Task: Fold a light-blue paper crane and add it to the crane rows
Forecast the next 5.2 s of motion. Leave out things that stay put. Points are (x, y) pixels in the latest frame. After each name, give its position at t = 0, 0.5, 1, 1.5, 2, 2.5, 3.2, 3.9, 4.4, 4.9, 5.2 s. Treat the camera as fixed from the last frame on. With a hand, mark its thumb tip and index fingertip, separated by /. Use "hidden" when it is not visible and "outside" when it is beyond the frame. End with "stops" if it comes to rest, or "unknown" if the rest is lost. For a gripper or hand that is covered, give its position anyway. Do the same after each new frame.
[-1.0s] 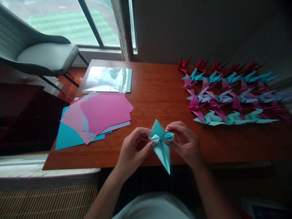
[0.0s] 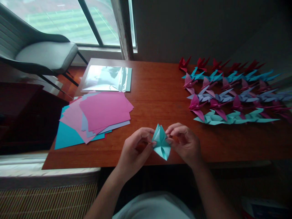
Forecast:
light-blue folded origami paper: (161, 143) (159, 141) (159, 136) (165, 133) (165, 134) (165, 135) (157, 133) (157, 135) (154, 134) (155, 136) (151, 134)
left hand: (155, 143)/(153, 144) (153, 143)/(161, 140) (158, 143)/(151, 123) (162, 142)/(160, 134) (162, 142)/(161, 140) (163, 146)/(161, 139) (157, 145)/(159, 148) (156, 145)/(157, 149) (158, 145)/(157, 147) (158, 145)/(160, 146) (159, 145)/(156, 144)
right hand: (167, 140)/(171, 138) (173, 145)/(163, 137) (163, 141)/(165, 128) (167, 141)/(170, 129) (168, 138)/(168, 132) (167, 133)/(169, 134) (162, 149)/(155, 145) (160, 173)/(149, 140) (166, 178)/(150, 139) (165, 172)/(147, 141) (161, 172)/(144, 143)

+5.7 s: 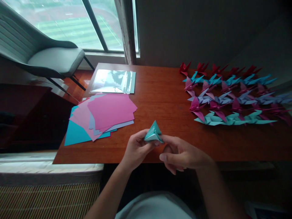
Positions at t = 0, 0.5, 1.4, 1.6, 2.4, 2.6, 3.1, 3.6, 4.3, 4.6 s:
light-blue folded origami paper: (154, 134) (155, 133) (158, 127) (157, 127) (160, 130) (164, 135) (163, 136) (157, 132) (159, 130) (163, 137)
left hand: (163, 143)/(160, 137) (161, 139)/(160, 140) (158, 134)/(159, 137) (161, 138)/(158, 139) (163, 141)/(161, 141) (166, 143)/(163, 144) (166, 143)/(163, 144) (163, 139)/(162, 142) (160, 133)/(161, 139) (164, 139)/(162, 144)
right hand: (159, 159)/(148, 144) (161, 135)/(159, 126) (158, 134)/(159, 135) (158, 134)/(159, 136) (158, 133)/(162, 138) (160, 130)/(165, 136) (161, 123)/(163, 129) (157, 127)/(157, 129) (162, 134)/(164, 137) (162, 130)/(163, 135)

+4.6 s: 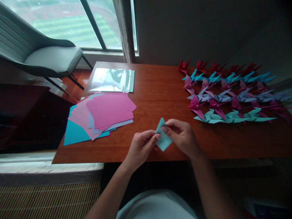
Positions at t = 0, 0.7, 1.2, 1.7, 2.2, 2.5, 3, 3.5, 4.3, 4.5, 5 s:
light-blue folded origami paper: (163, 135) (162, 130) (157, 125) (154, 122) (150, 119) (153, 120) (157, 121) (156, 122) (167, 135) (165, 133) (165, 134)
left hand: (164, 138)/(162, 143) (165, 141)/(164, 142) (161, 134)/(160, 135) (155, 129)/(158, 130) (154, 129)/(157, 125) (156, 134)/(160, 124) (160, 137)/(163, 125) (160, 135)/(164, 128) (160, 141)/(160, 135) (160, 139)/(159, 130) (165, 142)/(163, 141)
right hand: (161, 129)/(162, 133) (162, 121)/(163, 122) (159, 133)/(161, 136) (162, 127)/(161, 123) (157, 134)/(154, 128) (154, 131)/(155, 122) (157, 133)/(159, 125) (162, 132)/(159, 126) (165, 138)/(164, 138) (164, 139)/(163, 140) (165, 135)/(167, 139)

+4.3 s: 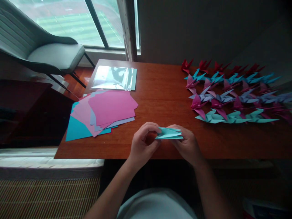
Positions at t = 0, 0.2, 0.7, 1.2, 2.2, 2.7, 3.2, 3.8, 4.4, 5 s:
light-blue folded origami paper: (168, 133) (166, 131) (166, 132) (167, 134) (160, 125) (161, 125) (165, 128) (167, 131) (169, 132) (162, 128)
left hand: (161, 139)/(161, 133) (161, 137)/(160, 128) (166, 140)/(164, 140) (167, 142)/(163, 143) (164, 135)/(163, 136) (163, 133)/(162, 135) (165, 139)/(163, 141) (166, 140)/(165, 147) (167, 141)/(166, 141) (162, 131)/(160, 135)
right hand: (166, 136)/(165, 136) (165, 137)/(164, 138) (166, 133)/(168, 137) (169, 124)/(167, 127) (162, 129)/(162, 131) (163, 131)/(161, 132) (167, 122)/(167, 129) (173, 114)/(167, 124) (172, 113)/(168, 122) (163, 128)/(164, 132)

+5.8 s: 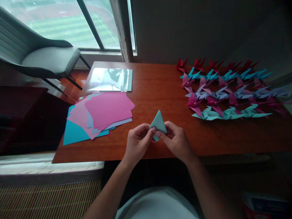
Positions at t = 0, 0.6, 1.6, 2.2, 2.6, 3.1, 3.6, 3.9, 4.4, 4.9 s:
light-blue folded origami paper: (158, 125) (157, 128) (160, 125) (157, 122) (156, 122) (154, 124) stops
left hand: (159, 129)/(156, 135) (156, 128)/(155, 135) (158, 129)/(155, 135) (158, 128)/(155, 132) (156, 127)/(154, 131) (156, 129)/(152, 127) (157, 129)/(152, 127) (158, 130)/(149, 126) (158, 132)/(150, 123) (158, 131)/(151, 124)
right hand: (155, 132)/(157, 133) (158, 130)/(158, 133) (167, 119)/(163, 121) (164, 128)/(162, 118) (164, 129)/(162, 120) (163, 132)/(157, 132) (160, 131)/(156, 129) (159, 128)/(157, 131) (160, 127)/(158, 127) (160, 126)/(158, 127)

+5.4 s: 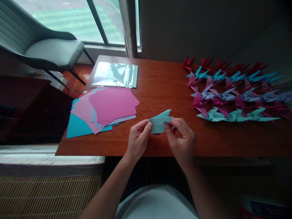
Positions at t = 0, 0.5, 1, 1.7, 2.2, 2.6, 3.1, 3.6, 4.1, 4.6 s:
light-blue folded origami paper: (160, 123) (159, 123) (157, 123) (159, 125) (163, 125) (164, 129) (172, 125) (175, 122) (167, 125) (166, 126)
left hand: (154, 123)/(157, 129) (153, 121)/(157, 128) (155, 122)/(158, 124) (154, 120)/(153, 130) (161, 124)/(156, 130) (159, 125)/(157, 126) (153, 128)/(157, 119) (163, 132)/(173, 122) (166, 128)/(172, 129) (167, 129)/(169, 125)
right hand: (166, 124)/(165, 125) (164, 133)/(156, 130) (167, 132)/(160, 128) (161, 128)/(164, 130) (163, 129)/(165, 131) (167, 122)/(168, 132) (177, 121)/(177, 129) (179, 126)/(172, 130) (171, 126)/(170, 124) (171, 125)/(171, 117)

